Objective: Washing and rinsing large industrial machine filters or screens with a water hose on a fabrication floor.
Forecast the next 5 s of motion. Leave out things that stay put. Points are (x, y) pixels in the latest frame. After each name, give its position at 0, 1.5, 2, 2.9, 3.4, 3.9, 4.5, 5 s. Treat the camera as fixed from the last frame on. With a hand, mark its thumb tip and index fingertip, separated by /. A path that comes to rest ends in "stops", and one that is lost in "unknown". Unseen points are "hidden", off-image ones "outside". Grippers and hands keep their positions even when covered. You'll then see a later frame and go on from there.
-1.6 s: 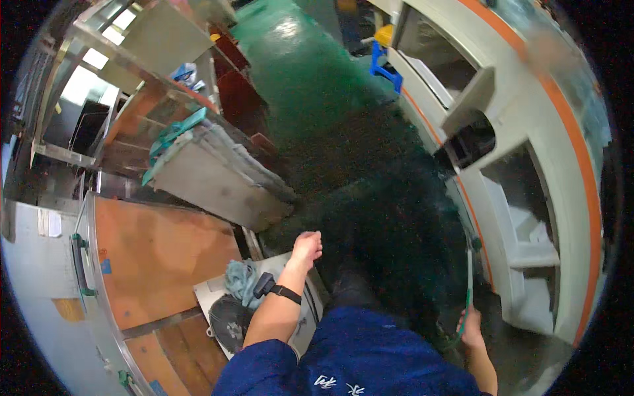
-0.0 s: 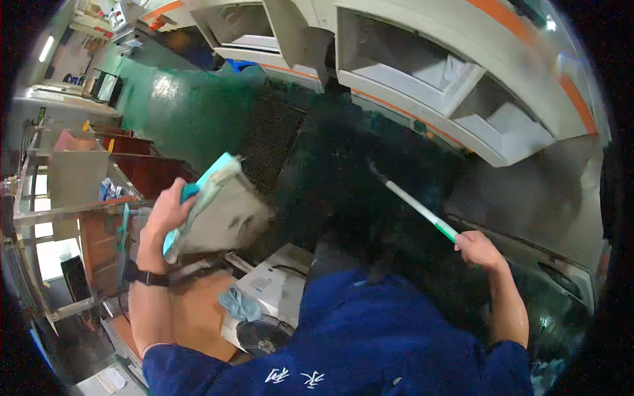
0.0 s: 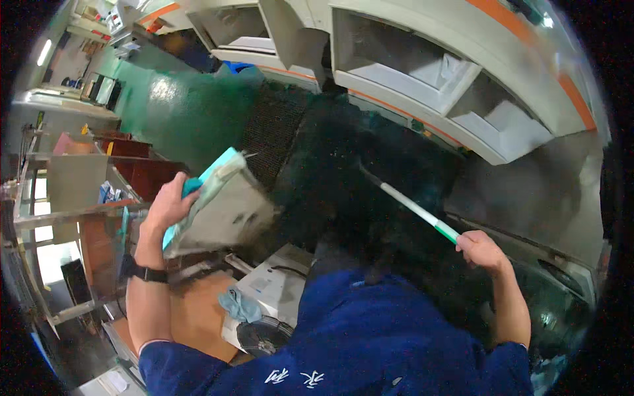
mesh filter screen with teal handle: (222, 210) (389, 103) (389, 98) (379, 105) (366, 105) (360, 106) (364, 102) (364, 96)
green water hose with white nozzle: (436, 224) (486, 175) (468, 149) (509, 167) (461, 161) (426, 155) (417, 134) (382, 135)
left hand: (196, 192)/(186, 183) (406, 62)/(402, 46) (404, 48)/(396, 29) (379, 66)/(358, 54) (368, 64)/(344, 53) (361, 66)/(337, 56) (376, 61)/(348, 50) (380, 57)/(359, 45)
right hand: (460, 240)/(463, 252) (507, 206)/(510, 225) (491, 173)/(496, 189) (533, 203)/(533, 213) (483, 183)/(487, 197) (441, 170)/(447, 179) (438, 161)/(447, 173) (394, 147)/(402, 156)

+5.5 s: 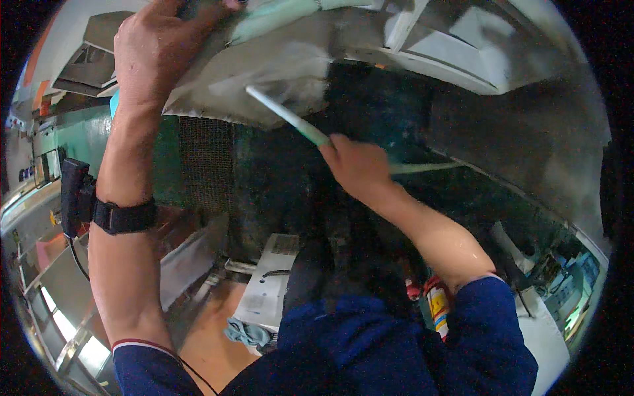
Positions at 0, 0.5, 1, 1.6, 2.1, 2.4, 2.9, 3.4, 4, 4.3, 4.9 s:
mesh filter screen with teal handle: (256, 74) (263, 70) (261, 68) (266, 73) (278, 87) (291, 99) (317, 105) (275, 89) (257, 85) (258, 86) (273, 81)
green water hose with white nozzle: (299, 124) (329, 139) (337, 142) (320, 128) (299, 142) (306, 148) (322, 143) (382, 162) (318, 168) (307, 166) (294, 162)
left hand: (232, 6)/(194, 7) (222, 10)/(188, 19) (224, 6)/(187, 8) (230, 12)/(196, 15) (250, 30)/(205, 36) (278, 39)/(225, 38) (324, 26)/(274, 23) (253, 20)/(209, 13) (219, 13)/(180, 25) (222, 15)/(182, 27) (227, 13)/(188, 22)
right hand: (323, 146)/(337, 150) (363, 186)/(372, 178) (387, 196)/(395, 189) (377, 178)/(398, 185) (346, 172)/(367, 173) (341, 169)/(360, 169) (342, 157)/(357, 157) (434, 204)/(432, 191) (369, 201)/(370, 188) (349, 193)/(357, 187) (310, 181)/(324, 181)

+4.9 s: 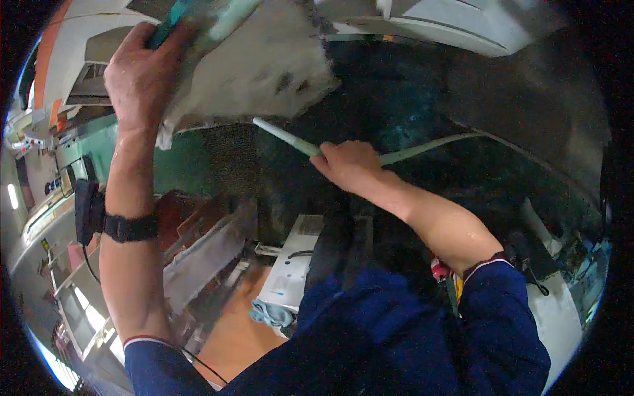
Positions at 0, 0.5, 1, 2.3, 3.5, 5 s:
mesh filter screen with teal handle: (253, 69) (252, 71) (245, 70) (252, 79) (240, 101) (235, 162)
green water hose with white nozzle: (297, 144) (312, 149) (318, 142) (382, 132) (357, 115) (341, 127)
left hand: (191, 20)/(164, 34) (171, 37)/(148, 51) (163, 45)/(144, 56) (149, 73)/(138, 85) (124, 122)/(121, 129) (143, 247)/(142, 245)
right hand: (314, 161)/(330, 159) (318, 167)/(328, 165) (324, 160)/(336, 158) (407, 189)/(418, 167) (359, 128)/(369, 134) (345, 137)/(357, 141)

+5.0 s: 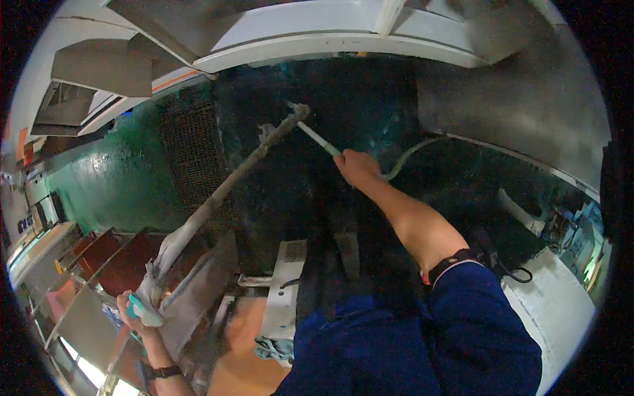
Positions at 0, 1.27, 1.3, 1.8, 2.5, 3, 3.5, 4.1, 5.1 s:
mesh filter screen with teal handle: (218, 196) (178, 173) (177, 171) (184, 162) (265, 232) (258, 225) (258, 226) (254, 233) (252, 219)
green water hose with white nozzle: (330, 148) (320, 218) (321, 215) (307, 249) (408, 150) (333, 167) (353, 207) (349, 255) (427, 196)
left hand: (131, 302)/(130, 299) (105, 254)/(101, 241) (103, 250)/(101, 240) (92, 228)/(95, 223) (262, 312)/(246, 333) (288, 312)/(271, 332) (288, 310)/(273, 331) (275, 307)/(250, 304) (245, 299)/(225, 295)
right hand: (336, 159)/(347, 162) (363, 236)/(361, 218) (362, 233)/(362, 216) (358, 264)/(354, 243) (443, 157)/(448, 160) (362, 163)/(377, 158) (386, 194)/(394, 187) (394, 244)/(391, 234) (466, 191)/(466, 187)

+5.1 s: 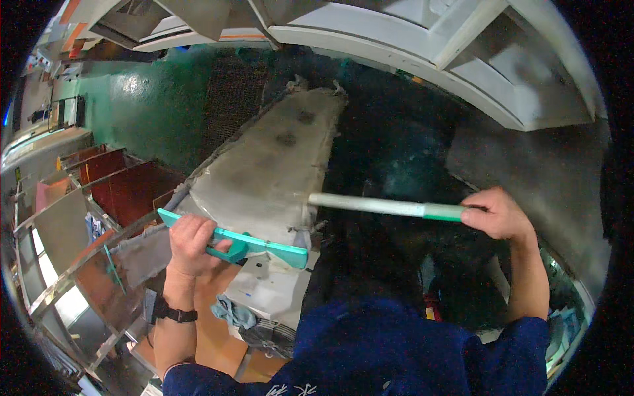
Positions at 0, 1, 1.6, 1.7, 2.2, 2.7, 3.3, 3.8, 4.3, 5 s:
mesh filter screen with teal handle: (267, 173) (266, 172) (262, 169) (263, 168) (259, 165) (211, 160) (245, 164) (243, 148) (249, 146) (210, 167)
green water hose with white nozzle: (424, 211) (392, 162) (377, 136) (380, 133) (391, 140) (371, 164) (355, 231) (332, 253) (353, 225) (378, 181)
left hand: (230, 241)/(214, 229) (216, 239)/(201, 223) (217, 242)/(199, 225) (218, 242)/(200, 224) (200, 225)/(182, 209) (120, 203)/(132, 200) (164, 201)/(175, 195) (166, 182)/(174, 178) (165, 182)/(175, 179) (114, 224)/(124, 212)
right hand: (460, 218)/(461, 217) (419, 173)/(428, 177) (389, 140)/(401, 149) (391, 138)/(401, 146) (402, 148)/(412, 154) (396, 183)/(401, 183) (389, 243)/(391, 239) (377, 272)/(377, 262) (383, 241)/(391, 238) (382, 191)/(390, 197)

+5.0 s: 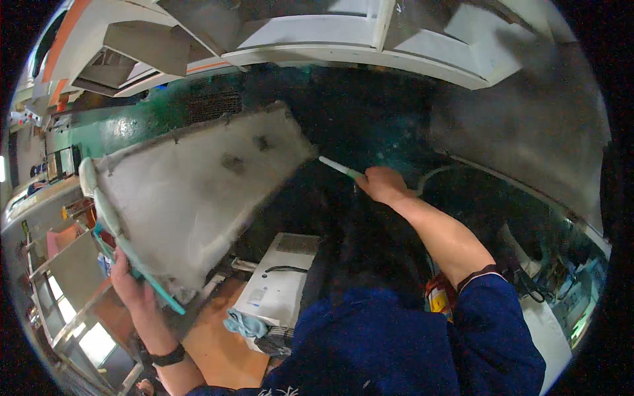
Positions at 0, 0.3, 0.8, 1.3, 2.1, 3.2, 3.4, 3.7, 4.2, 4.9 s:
mesh filter screen with teal handle: (193, 188) (135, 224) (130, 245) (159, 242) (137, 294) (153, 193) (171, 179) (173, 173) (172, 173) (179, 163)
green water hose with white nozzle: (350, 172) (341, 170) (303, 179) (308, 187) (323, 165) (389, 125) (379, 136) (370, 140) (362, 144) (387, 119)
left hand: (118, 248)/(127, 237) (79, 317)/(85, 307) (113, 364)/(112, 347) (124, 348)/(121, 333) outside/(155, 388) (171, 296)/(173, 281) (187, 287)/(190, 273) (188, 280)/(191, 267) (191, 283)/(193, 270) (199, 276)/(202, 261)
right hand: (355, 181)/(367, 186) (357, 178)/(367, 181) (331, 188)/(336, 180) (328, 197)/(336, 191) (342, 177)/(349, 177) (406, 161)/(413, 157) (389, 163)/(399, 169) (383, 169)/(390, 174) (379, 175)/(386, 174) (407, 145)/(413, 141)

